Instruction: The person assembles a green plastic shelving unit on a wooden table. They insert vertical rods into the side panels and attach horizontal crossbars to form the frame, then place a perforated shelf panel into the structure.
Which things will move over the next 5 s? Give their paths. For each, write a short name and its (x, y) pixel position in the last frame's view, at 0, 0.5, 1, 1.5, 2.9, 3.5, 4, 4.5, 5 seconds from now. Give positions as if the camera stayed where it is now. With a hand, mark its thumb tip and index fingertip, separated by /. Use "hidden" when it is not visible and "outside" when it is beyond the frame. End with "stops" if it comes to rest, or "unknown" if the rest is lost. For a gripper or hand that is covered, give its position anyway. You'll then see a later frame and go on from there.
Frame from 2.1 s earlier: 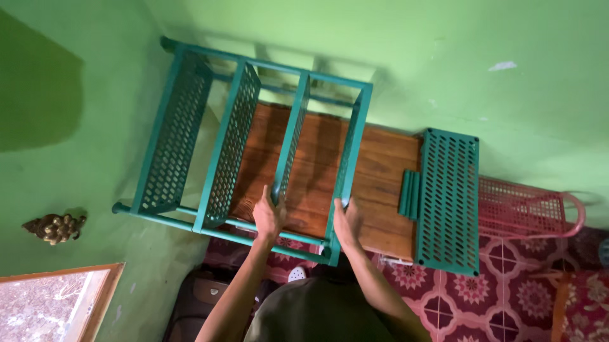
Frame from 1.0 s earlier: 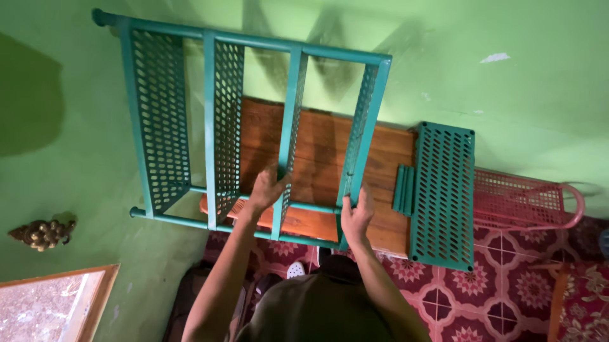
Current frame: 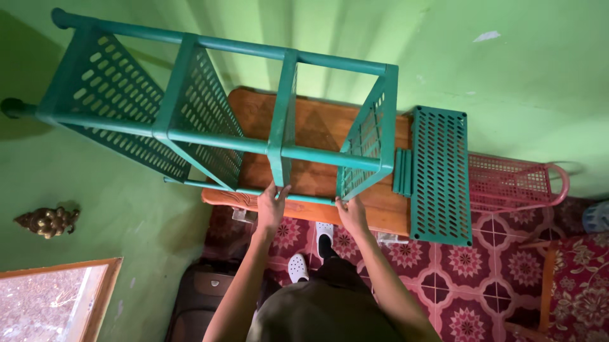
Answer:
green plastic shelving rack: (214, 122) (205, 114) (187, 114) (189, 112) (177, 118) (174, 117) (175, 112) (170, 110) (159, 111)
green perforated shelf panel: (369, 138) (357, 127) (338, 125) (360, 127) (348, 108) (348, 119) (355, 112) (375, 113) (375, 131)
short green plastic rod: (333, 158) (314, 136) (290, 137) (306, 145) hidden (305, 138) stops
short green plastic rod: (341, 63) (329, 50) (306, 53) (314, 48) (314, 48) (309, 47) (316, 51) (320, 51) (311, 51)
short green plastic rod: (312, 199) (306, 197) (299, 198) hidden (297, 190) stops
left hand: (288, 186)/(284, 181) (281, 186)/(269, 175) (276, 192)/(252, 185) (363, 174)/(341, 140) (346, 101)/(322, 89) (346, 70)/(353, 41) (358, 64)/(357, 47) (370, 77)/(352, 56) (375, 132)/(349, 112)
right hand: (337, 197)/(343, 190) (329, 191)/(335, 186) (317, 202)/(324, 181) (345, 176)/(364, 136) (355, 108)/(358, 74) (350, 61)/(353, 49) (363, 51)/(363, 48) (392, 55)/(394, 51) (398, 69)/(397, 69)

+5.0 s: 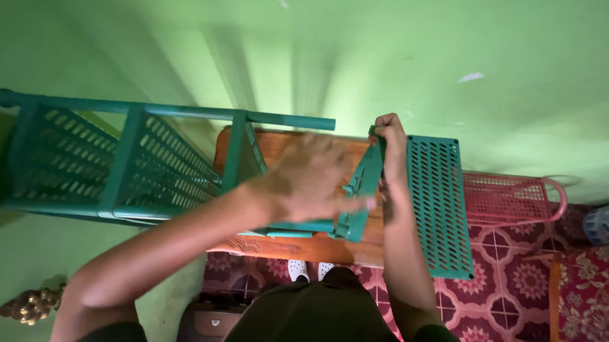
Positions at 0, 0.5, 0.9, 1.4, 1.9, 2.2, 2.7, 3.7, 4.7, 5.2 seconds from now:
green plastic shelving rack: (147, 163) (172, 159) stops
green perforated shelf panel: (362, 190) (400, 191) (428, 246) (442, 262) (470, 219) (458, 211) (454, 204) (437, 212) (440, 204) (433, 196)
left hand: (360, 205)/(332, 179) (406, 225)/(403, 200) (441, 190)/(430, 179) (463, 184)/(443, 179) (447, 228)/(442, 216) (466, 228)/(462, 224) (444, 208)/(437, 203) (413, 220)/(404, 210) (407, 231)/(411, 241) (365, 263)/(363, 263)
right hand: (380, 129)/(379, 128) (462, 148)/(443, 149) (440, 228)/(427, 214) (463, 240)/(452, 242) (520, 209)/(499, 201) (485, 196)/(479, 187) (473, 212)/(466, 209) (462, 211)/(461, 204) (460, 223)/(463, 233) (404, 235)/(399, 248)

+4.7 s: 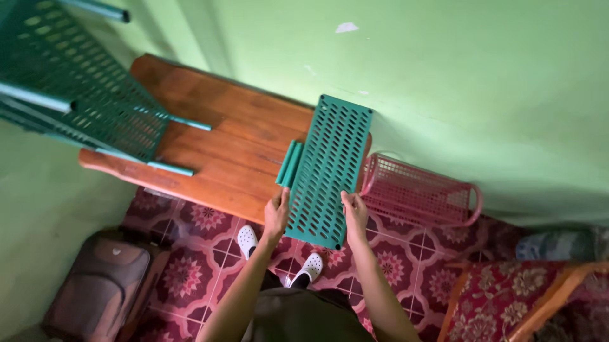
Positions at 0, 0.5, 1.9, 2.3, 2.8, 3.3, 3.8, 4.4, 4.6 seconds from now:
green plastic shelving rack: (67, 85) (67, 85) outside outside (6, 40) (10, 39) (23, 42) (32, 44) (61, 65)
short green plastic rod: (36, 97) (36, 97) (49, 62) (71, 71) (83, 77) (109, 82) (118, 84) (144, 106) (153, 121)
left hand: (286, 190)/(291, 202) (223, 206)/(224, 208) outside (8, 67)/(11, 41) (20, 71)/(19, 44) (19, 63)/(12, 42) (25, 66)/(16, 43) (35, 69)/(12, 29) (31, 67)/outside
right hand: (344, 193)/(345, 204) (268, 186)/(262, 199) (27, 69)/(57, 64) (43, 77)/(70, 66) (62, 84)/(84, 77) (86, 84)/(107, 81) (100, 74)/(113, 71) (136, 95)/(150, 93) (135, 107)/(151, 114)

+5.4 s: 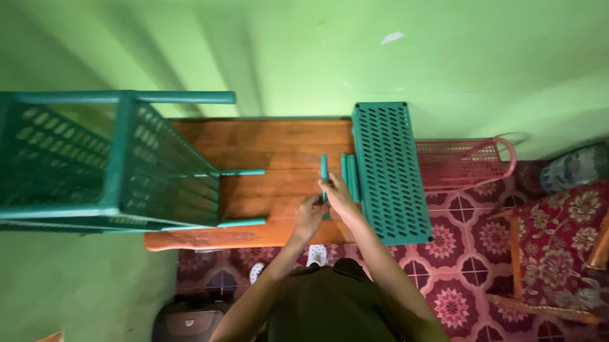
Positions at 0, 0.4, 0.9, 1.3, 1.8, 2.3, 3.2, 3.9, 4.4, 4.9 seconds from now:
green plastic shelving rack: (105, 163) (105, 163) (105, 163) (105, 163) (105, 163) (105, 163) (57, 169) (98, 182) stops
short green plastic rod: (324, 185) (331, 186) (335, 175) stops
short green plastic rod: (186, 97) (186, 97) (186, 97) (186, 97) (186, 97) (186, 97) (198, 95) (264, 156) (327, 173) (337, 181)
left hand: (328, 205)/(323, 200) (337, 197)/(328, 194) (339, 190)/(331, 184) (329, 185)/(330, 182) (285, 175)/(279, 177) (153, 154)/(122, 129) (130, 115)/(129, 82) (239, 151)/(222, 116) (330, 182)/(324, 175) (342, 190)/(335, 183)
right hand: (320, 180)/(320, 178) (342, 192)/(343, 187) (351, 199)/(347, 198) (344, 185)/(340, 189) (283, 175)/(283, 175) (169, 149)/(159, 122) (146, 98)/(163, 90) (242, 131)/(246, 131) (326, 158)/(330, 152) (357, 190)/(357, 187)

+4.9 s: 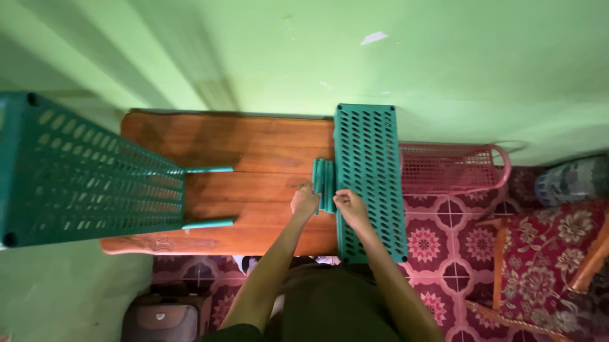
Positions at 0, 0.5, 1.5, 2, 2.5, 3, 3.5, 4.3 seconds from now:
green plastic shelving rack: (76, 176) (76, 176) (76, 176) (86, 145) (117, 150) (140, 182) (143, 181) (132, 170)
short green plastic rod: (208, 224) (208, 224) (208, 224) (202, 222) (197, 241) (215, 269) (228, 248) (221, 245)
left hand: (320, 195)/(313, 187) (321, 193)/(320, 183) (172, 223)/(156, 231) (76, 218)/(70, 216) (68, 215)/(70, 218) (79, 190)/(80, 199) (104, 166)/(100, 170) (111, 165)/(87, 161)
right hand: (335, 197)/(336, 193) (333, 195)/(332, 193) (214, 210)/(215, 198) (152, 225)/(164, 192) (149, 205)/(156, 200) (149, 188)/(163, 190) (163, 167)/(184, 179) (180, 163)/(194, 171)

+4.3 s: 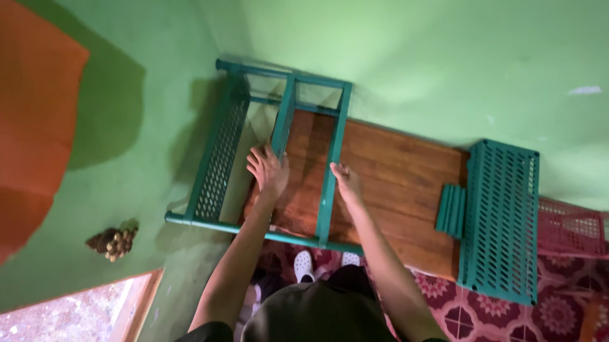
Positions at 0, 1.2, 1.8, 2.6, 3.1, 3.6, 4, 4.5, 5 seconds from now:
short green plastic rod: (354, 249) (356, 248) (368, 249) (432, 220) (435, 213) (445, 206) stops
left hand: (286, 153)/(267, 144) (321, 236)/(315, 212) (367, 253)/(356, 232) (432, 223)/(425, 216) (434, 221)/(428, 214) (419, 221)/(416, 223) (369, 240)/(363, 251) (329, 242)/(321, 234) (337, 242)/(331, 232)
right hand: (332, 164)/(337, 174) (325, 244)/(331, 235) (366, 231)/(368, 227) (441, 232)/(440, 228) (455, 232)/(451, 230) (427, 223)/(427, 230) (383, 223)/(381, 221) (330, 248)/(333, 229) (329, 248)/(335, 232)

